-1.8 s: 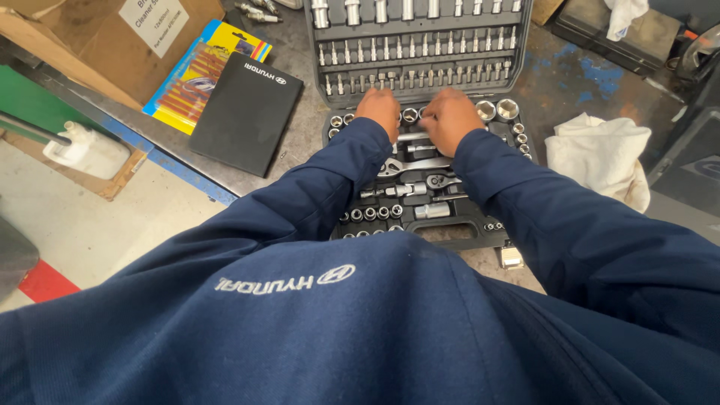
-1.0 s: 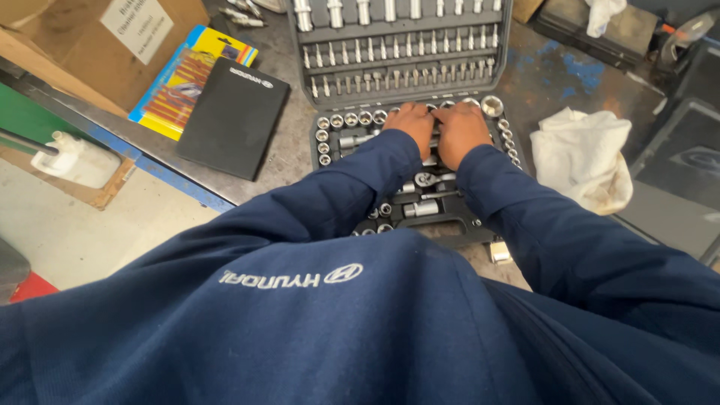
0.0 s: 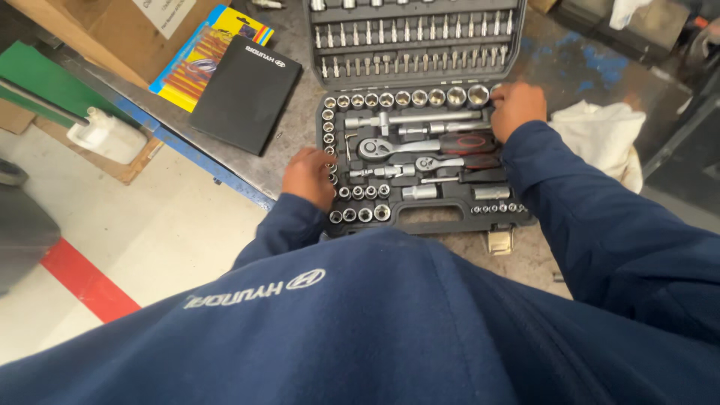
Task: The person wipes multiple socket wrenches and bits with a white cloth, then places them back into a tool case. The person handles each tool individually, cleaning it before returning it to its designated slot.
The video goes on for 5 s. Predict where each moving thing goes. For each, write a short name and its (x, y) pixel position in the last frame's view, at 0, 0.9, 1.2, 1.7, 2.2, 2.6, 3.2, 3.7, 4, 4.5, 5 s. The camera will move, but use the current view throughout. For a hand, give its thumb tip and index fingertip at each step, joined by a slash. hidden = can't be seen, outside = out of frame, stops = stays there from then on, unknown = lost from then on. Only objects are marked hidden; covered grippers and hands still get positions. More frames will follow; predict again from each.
left hand: (328, 169)/(337, 160) (340, 195)/(347, 181) (337, 195)/(340, 185) (345, 202)/(352, 185) (345, 200)/(348, 190) (352, 200)/(345, 187) (340, 184)/(330, 174) (336, 176)/(328, 165) (332, 180)/(330, 164) (335, 162)/(328, 156) (337, 159)/(335, 154)
right hand: (499, 101)/(494, 97) (391, 195)/(388, 184) (381, 199)/(382, 185) (370, 199)/(372, 189) (372, 201)/(364, 185) (367, 206)/(367, 192) (361, 203)/(359, 191) (343, 175)/(340, 162) (337, 159)/(331, 153) (335, 159)/(320, 147) (331, 152)/(322, 144)

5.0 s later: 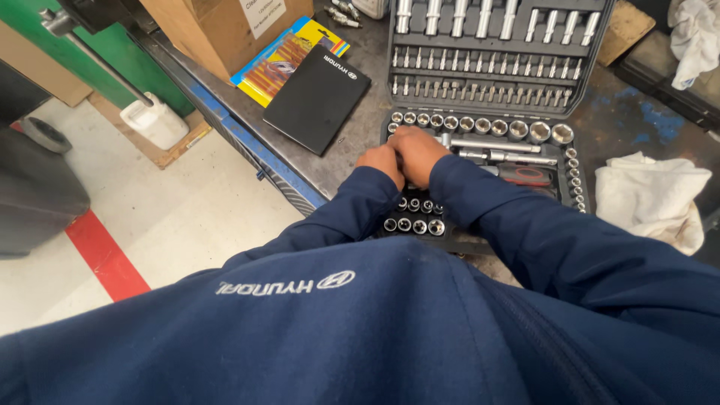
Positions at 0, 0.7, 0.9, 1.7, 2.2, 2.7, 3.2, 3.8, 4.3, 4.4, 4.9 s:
left hand: (396, 170)/(394, 165) (390, 165)/(383, 159) (386, 165)/(384, 158) (395, 157)/(396, 148) (393, 158)/(395, 148) (401, 139)/(393, 137) (402, 137)/(395, 127) (394, 149)/(392, 140) (410, 232)/(415, 210) (412, 235)/(417, 215) (408, 225)/(416, 215)
right hand: (396, 161)/(388, 152) (403, 147)/(387, 141) (402, 149)/(392, 144) (405, 142)/(397, 137) (399, 139)/(399, 136) (413, 132)/(410, 126) (416, 130)/(408, 126) (405, 127)/(404, 122) (430, 224)/(428, 204) (433, 228)/(430, 208) (430, 231)/(429, 217)

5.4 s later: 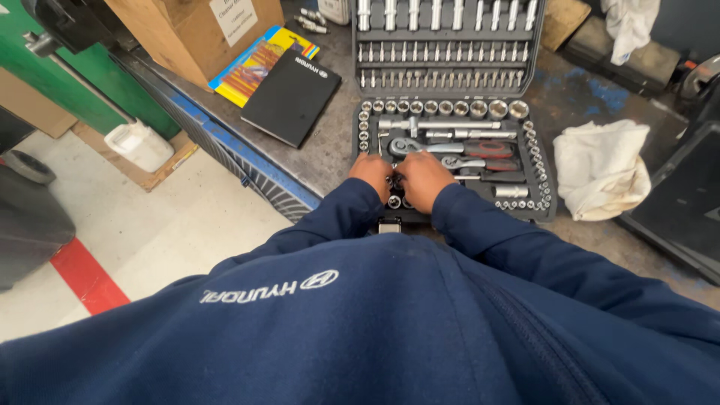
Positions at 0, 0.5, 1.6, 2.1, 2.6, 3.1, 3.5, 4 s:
left hand: (384, 184)/(390, 175) (388, 181)/(384, 170) (372, 185)/(372, 173) (356, 188)/(364, 174) (370, 185)/(366, 175) (368, 208)/(375, 196) (383, 206)/(378, 191) (388, 210)/(394, 198)
right hand: (405, 182)/(399, 174) (403, 182)/(401, 174) (406, 188)/(405, 177) (408, 189)/(407, 177) (408, 200)/(409, 187) (413, 207)/(407, 192) (413, 206)/(414, 194) (405, 207)/(406, 195)

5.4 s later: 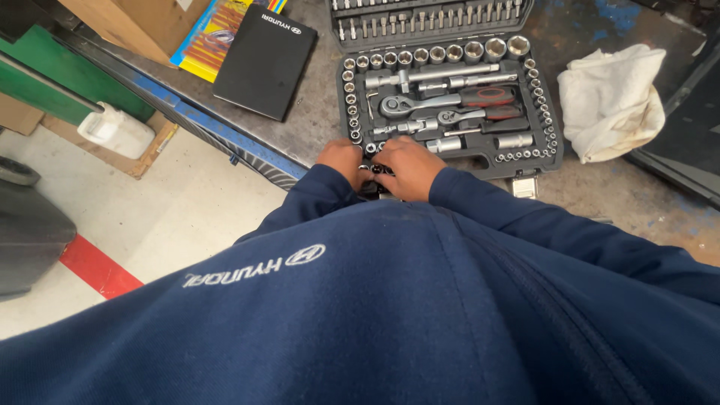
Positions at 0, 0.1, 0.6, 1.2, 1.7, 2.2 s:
left hand: (368, 178)/(359, 164) (366, 178)/(365, 163) (367, 185)/(364, 170) (375, 184)/(368, 168) (396, 137)/(396, 126) (396, 137)/(400, 122)
right hand: (378, 178)/(377, 164) (376, 177)/(376, 164) (382, 180)/(378, 169) (384, 177)/(382, 164) (416, 132)/(407, 122) (425, 132)/(419, 123)

